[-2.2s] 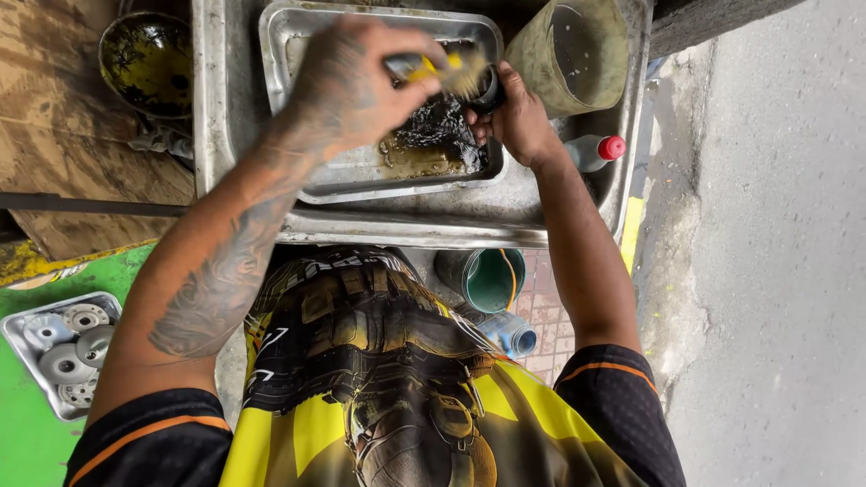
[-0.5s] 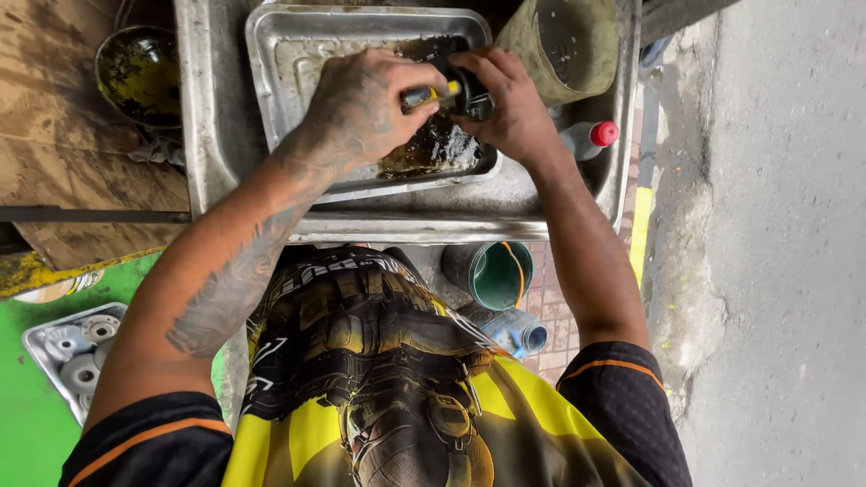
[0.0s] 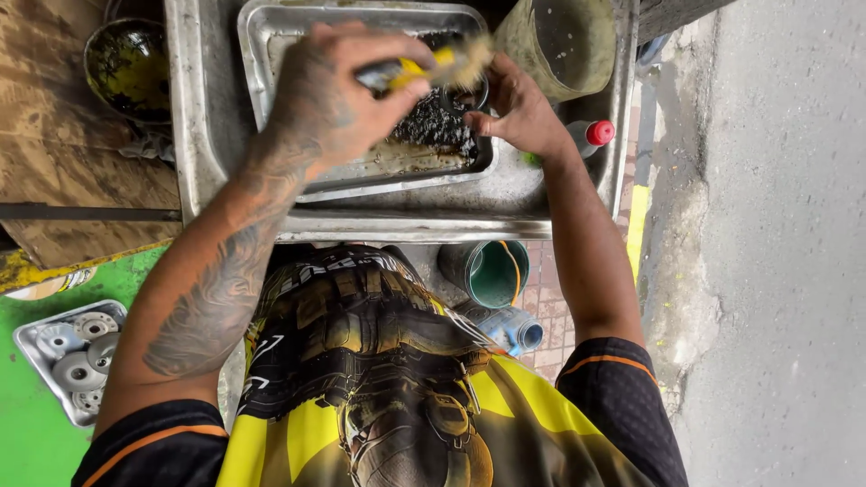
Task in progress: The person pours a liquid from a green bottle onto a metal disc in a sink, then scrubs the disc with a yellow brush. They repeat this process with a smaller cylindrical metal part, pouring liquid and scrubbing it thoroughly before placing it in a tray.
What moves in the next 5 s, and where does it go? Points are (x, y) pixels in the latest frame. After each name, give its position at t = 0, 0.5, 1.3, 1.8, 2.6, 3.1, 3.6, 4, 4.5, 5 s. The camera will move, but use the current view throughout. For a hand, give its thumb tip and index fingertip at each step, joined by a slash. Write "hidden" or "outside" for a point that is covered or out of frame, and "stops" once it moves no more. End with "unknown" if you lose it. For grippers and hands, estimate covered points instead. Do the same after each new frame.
yellow-handled brush: (425, 65) (424, 56) (424, 89) (421, 95) (241, 36) (343, 142) stops
dark cylindrical metal sleeve: (471, 92) (465, 95) (460, 91) (469, 96) (420, 120) (426, 127) (426, 127) (426, 127) (410, 94) (409, 88)
green plastic bottle with red cap: (576, 139) (576, 139) (576, 139) (576, 139) (576, 139) (567, 143) (560, 122) (337, 96) (339, 99) (337, 87)
left hand: (429, 83)/(427, 61) (429, 69)/(426, 53) (426, 104)/(429, 87) (418, 112)/(421, 92) (228, 22)/outside (232, 23)/(215, 40) (360, 143)/(340, 58) (326, 152)/(301, 61) (315, 111)/(317, 68) (290, 86)/(313, 57)
right hand: (464, 120)/(459, 60) (476, 115)/(455, 86) (457, 116)/(458, 64) (462, 110)/(471, 72) (416, 141)/(420, 87) (598, 150)/(612, 127) (566, 118)/(595, 100) (417, 119)/(419, 63) (411, 126)/(401, 67) (433, 112)/(403, 63)

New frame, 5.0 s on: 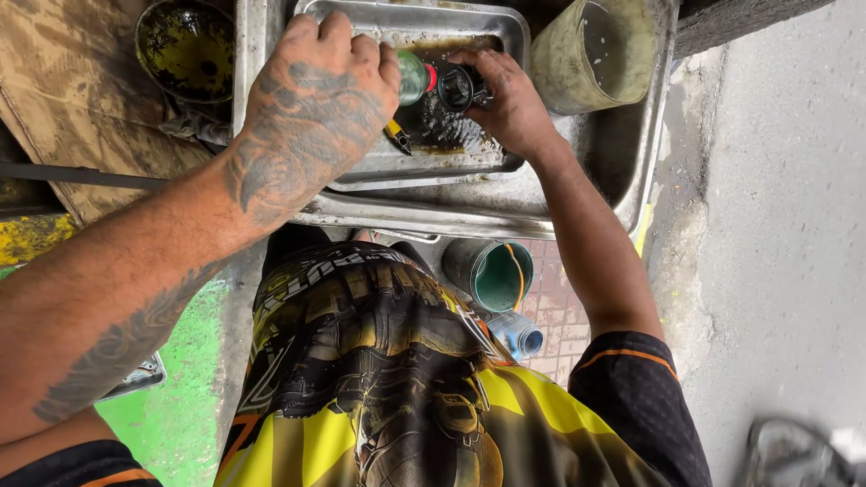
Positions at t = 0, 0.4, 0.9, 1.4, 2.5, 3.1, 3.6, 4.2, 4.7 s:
dark cylindrical metal sleeve: (456, 87) (465, 83) (473, 73) (475, 68) (489, 61) (489, 54) (480, 51) (484, 51) (480, 40)
green plastic bottle with red cap: (406, 78) (423, 86) (424, 71) (433, 91) (437, 77) (439, 75) (426, 52) (424, 64) (424, 47)
left hand: (353, 74)/(379, 48) (361, 82)/(391, 51) (377, 65)/(399, 34) (382, 91)/(409, 51) (385, 83)/(407, 42) (389, 75)/(418, 42) (366, 66)/(399, 11) (359, 72)/(394, 30) (366, 62)/(396, 16)
right hand: (474, 111)/(454, 62) (479, 108)/(463, 55) (462, 104)/(465, 49) (488, 90)/(479, 41) (511, 24)/(485, 58) (498, 31)/(475, 36) (501, 49)/(496, 42) (459, 80)/(487, 16) (462, 67)/(476, 23)

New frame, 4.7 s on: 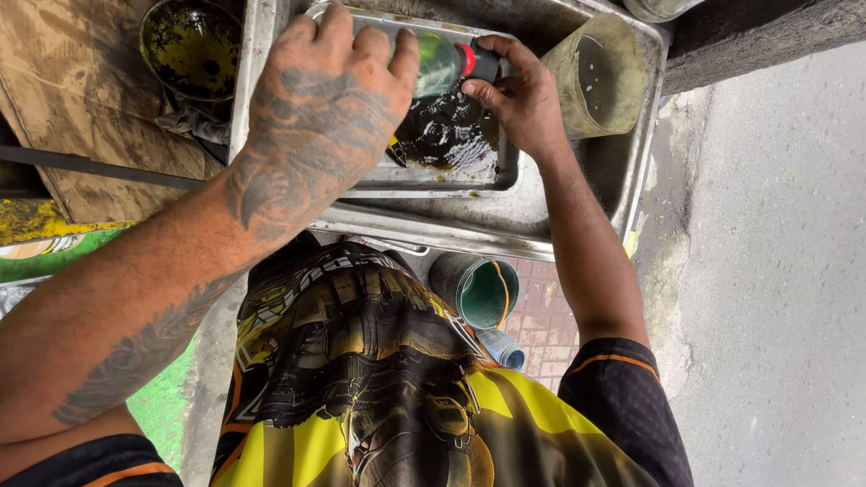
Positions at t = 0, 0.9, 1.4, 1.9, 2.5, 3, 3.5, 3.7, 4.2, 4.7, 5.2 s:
yellow-handled brush: (395, 146) (395, 146) (395, 146) (395, 146) (395, 146) (395, 146) (395, 146) (395, 146) (395, 146) (330, 97) (415, 96)
dark cylindrical metal sleeve: (483, 62) (463, 73) (449, 126) (45, 308) (123, 352) hidden hidden hidden hidden hidden hidden
green plastic bottle with red cap: (430, 65) (273, 155) outside outside outside outside outside (48, 455) (405, 277) (551, 193) (563, 189)
left hand: (371, 74)/(404, 33) (266, 217)/(229, 149) outside outside outside outside outside (85, 466)/(34, 455) (350, 297)/(350, 225) (340, 140)/(353, 147) (403, 102)/(428, 90)
right hand: (464, 86)/(480, 45) (455, 88)/(472, 47) (446, 119)/(470, 117) (57, 314)/(18, 299) (132, 345)/(114, 356) (152, 337)/(140, 336) (189, 350)/(188, 337) (202, 412)/(210, 377) (438, 330)/(464, 295) (563, 189)/(580, 175) (465, 135)/(466, 123)

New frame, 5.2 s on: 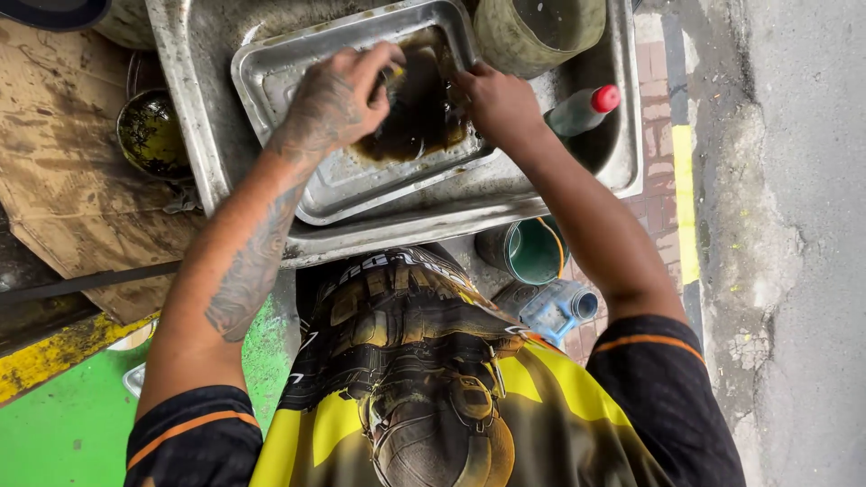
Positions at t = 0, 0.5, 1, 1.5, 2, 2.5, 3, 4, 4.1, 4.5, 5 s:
yellow-handled brush: (387, 73) (366, 85) (384, 88) (359, 86) (365, 89) (375, 89) (353, 85) (422, 122) (409, 115) (390, 113) (368, 115)
tiny metal pin: hidden hidden (439, 76) (437, 75) (448, 78) (461, 70) (470, 77) (485, 118) (480, 110) (466, 102) (461, 104)
left hand: (377, 85)/(395, 61) (359, 117)/(365, 110) (383, 105)/(384, 98) (357, 108)/(357, 94) (364, 115)/(362, 99) (371, 119)/(371, 100) (351, 103)/(352, 89) (419, 150)/(421, 132) (400, 141)/(403, 125) (391, 137)/(389, 124) (357, 138)/(364, 126)
right hand: (455, 91)/(452, 78) (458, 83)/(450, 82) (438, 88)/(437, 85) (438, 83)/(433, 74) (447, 84)/(446, 74) (453, 80)/(465, 60) (467, 85)/(466, 76) (475, 122)/(471, 103) (475, 116)/(476, 95) (466, 110)/(467, 96) (459, 110)/(462, 95)

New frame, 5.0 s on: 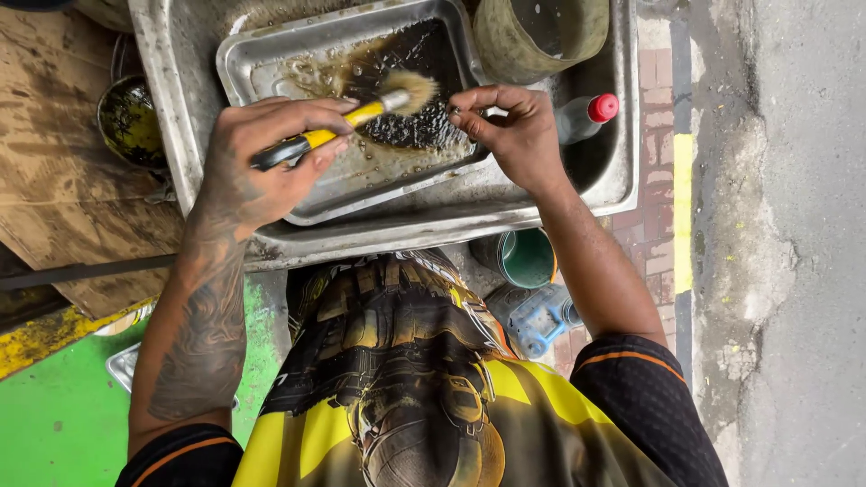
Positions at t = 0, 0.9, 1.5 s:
yellow-handled brush: (352, 119) (371, 141) (368, 89)
left hand: (340, 142)/(346, 131) (366, 167)/(368, 154) (373, 96)/(364, 96)
right hand: (451, 117)/(455, 102) (449, 118)/(456, 109) (507, 67)/(493, 58)

